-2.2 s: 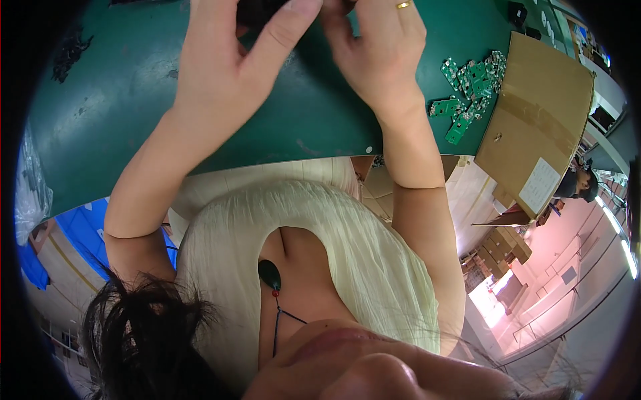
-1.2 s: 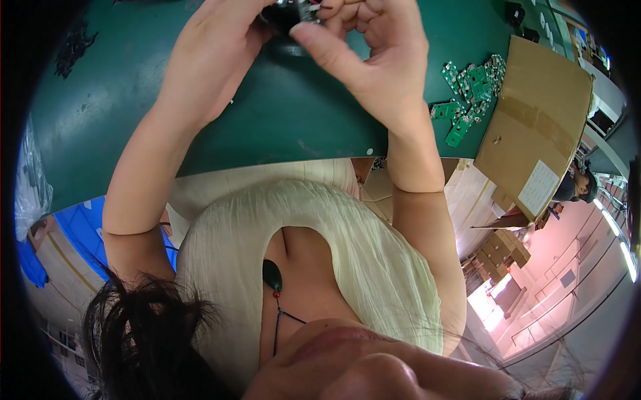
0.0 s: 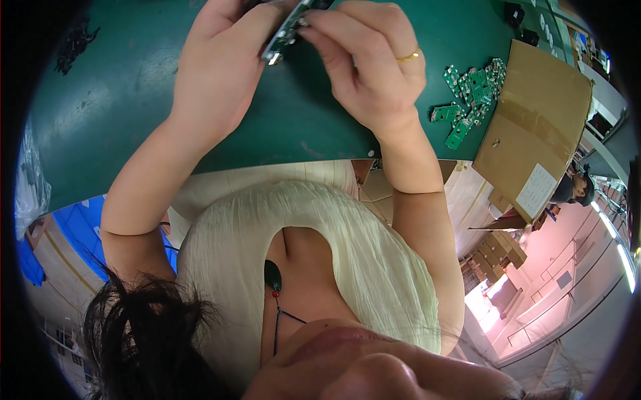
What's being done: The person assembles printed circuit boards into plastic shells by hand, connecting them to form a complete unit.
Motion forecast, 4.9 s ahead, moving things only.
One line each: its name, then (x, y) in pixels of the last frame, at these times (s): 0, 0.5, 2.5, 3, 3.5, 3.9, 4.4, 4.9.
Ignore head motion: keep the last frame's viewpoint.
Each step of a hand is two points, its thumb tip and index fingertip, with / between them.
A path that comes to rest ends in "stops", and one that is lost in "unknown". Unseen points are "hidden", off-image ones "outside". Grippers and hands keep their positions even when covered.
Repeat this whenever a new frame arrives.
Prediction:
black plastic shell: (256, 6) (300, 27) hidden hidden hidden hidden hidden hidden
green circuit board: (288, 30) (317, 17) hidden hidden hidden hidden hidden hidden
left hand: outside outside outside (312, 23)/outside outside outside outside outside
right hand: (313, 21)/(297, 12) (348, 10)/outside unknown

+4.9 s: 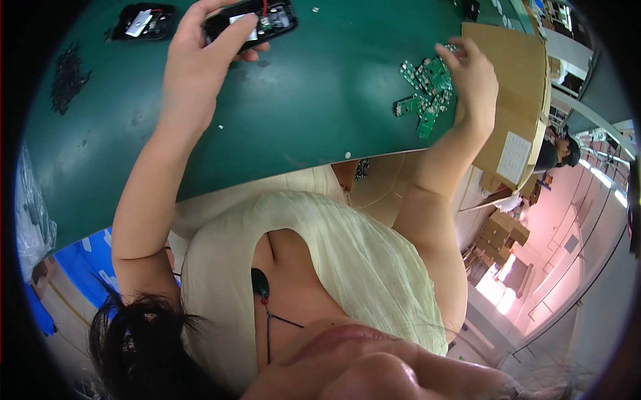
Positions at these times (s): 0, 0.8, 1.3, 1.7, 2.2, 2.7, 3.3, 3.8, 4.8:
black plastic shell: (252, 23) (275, 44) (231, 24) (239, 26) (268, 57) (255, 38) (237, 29) (236, 37) (253, 55)
green circuit board: hidden hidden (284, 18) (326, 10) (285, 16) (337, 60) (300, 33) (281, 36) (288, 53)
left hand: (243, 17)/(245, 4) (270, 30)/(285, 23) (236, 2)/outside (239, 16)/(241, 9) (272, 45)/(283, 36) (258, 28)/(262, 18) (247, 18)/(246, 6) (250, 27)/(258, 9) (272, 45)/(271, 32)
right hand: (431, 42)/(449, 39) (337, 42)/(331, 15) (335, 8)/outside (331, 15)/(326, 17) (309, 29)/(303, 22) (339, 33)/(347, 32) (310, 50)/(315, 43) (291, 47)/(294, 49) (298, 34)/(307, 17)

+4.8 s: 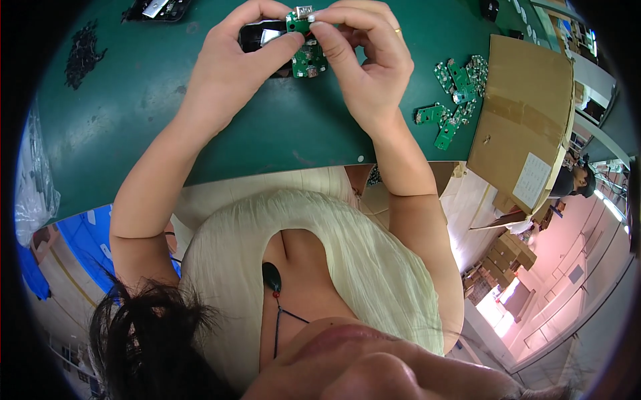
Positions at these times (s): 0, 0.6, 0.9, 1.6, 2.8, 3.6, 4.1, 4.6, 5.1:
black plastic shell: (271, 44) (258, 30) (266, 39) (255, 33) (272, 21) (266, 33) (265, 35) (261, 43) (268, 40)
green circuit board: (306, 44) (296, 32) (303, 25) (292, 19) (311, 27) (302, 28) (303, 30) (297, 26) (299, 26)
left hand: (292, 35)/(291, 23) (286, 30)/(282, 9) (292, 34)/outside (285, 24)/outside (290, 35)/(318, 12) (285, 41)/(303, 17) (284, 44)/(306, 24) (284, 34)/(285, 10) (280, 25)/(283, 5)
right hand: (319, 25)/(329, 8) (323, 24)/(333, 18) (315, 34)/(328, 29) (316, 34)/(330, 32) (309, 39)/(325, 37) (303, 39)/(313, 42) (300, 35)/(308, 43) (308, 34)/(311, 39) (313, 32)/(322, 35)

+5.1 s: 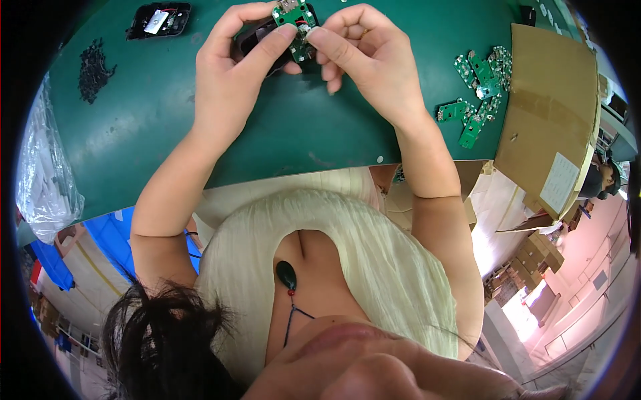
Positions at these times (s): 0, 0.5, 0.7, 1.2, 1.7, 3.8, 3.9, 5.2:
black plastic shell: (270, 45) (273, 49) (275, 53) (264, 40) (261, 39) (296, 47) (296, 47) outside
green circuit board: (297, 29) (307, 39) (311, 43) (301, 29) (294, 30) (335, 21) (338, 20) outside
left hand: (280, 29)/(281, 8) (286, 32)/(294, 14) (294, 36)/(302, 20) (280, 22)/(288, 10) (279, 24)/(284, 17) (321, 25)/(339, 9) (322, 24)/(341, 8) unknown
right hand: (313, 33)/(325, 35) (308, 35)/(334, 42) (315, 38)/(336, 41) (329, 32)/(333, 12) (324, 32)/(319, 26) (347, 19)/(337, 27) (349, 17)/(340, 26) unknown

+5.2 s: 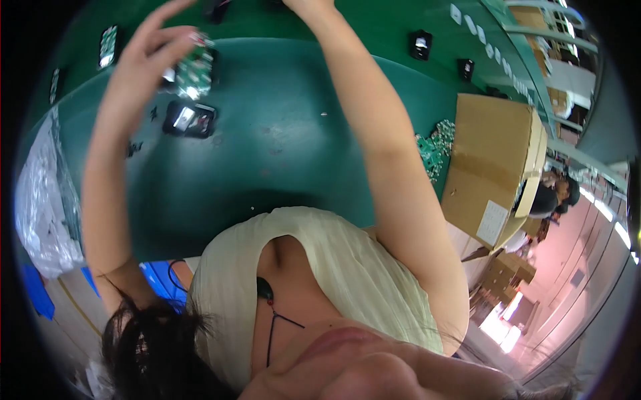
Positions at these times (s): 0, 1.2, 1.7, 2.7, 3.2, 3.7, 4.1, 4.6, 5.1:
black plastic shell: (180, 76) (264, 135) (254, 125) (254, 131) (248, 127) (256, 127) (256, 131) (251, 131) (257, 136)
green circuit board: (196, 67) (283, 142) (279, 126) (279, 118) (271, 109) (275, 105) (272, 105) stops
left hand: (188, 34)/(192, 4) (288, 120)/(291, 72) (272, 103)/(266, 105) (263, 102)/(262, 99) (266, 113)/(259, 93) (265, 115)/(263, 92) (269, 119)/(264, 98) (260, 118)/(259, 93) (263, 121)/(262, 97)
right hand: outside (329, 116)/(337, 90) (280, 115)/(283, 101) (293, 111)/(297, 104) (288, 116)/(292, 108) (286, 115)/(294, 111) (288, 115)/(289, 109) (286, 111)/(284, 104) (281, 115)/(282, 111)

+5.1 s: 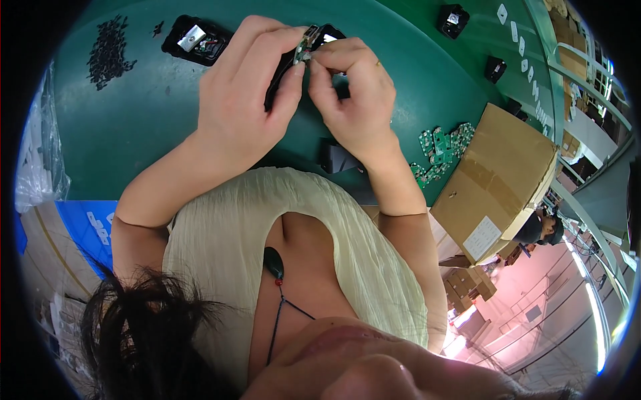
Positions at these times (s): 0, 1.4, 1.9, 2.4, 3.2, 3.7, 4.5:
black plastic shell: (280, 77) (284, 82) (295, 49) (300, 65) (312, 71) (357, 3) hidden
green circuit board: (303, 49) (331, 63) (298, 89) (318, 83) (313, 72) (365, 5) hidden
left hand: (292, 61)/(304, 33) (291, 79)/(335, 38) (290, 58)/(301, 24) (304, 54)/(312, 36) (307, 58)/(311, 26) outside outside
right hand: (314, 61)/(318, 57) (335, 66)/(366, 28) (311, 101)/(343, 68) (316, 84)/(327, 82) (330, 76)/(380, 36) (371, 21)/outside (371, 24)/(377, 4)

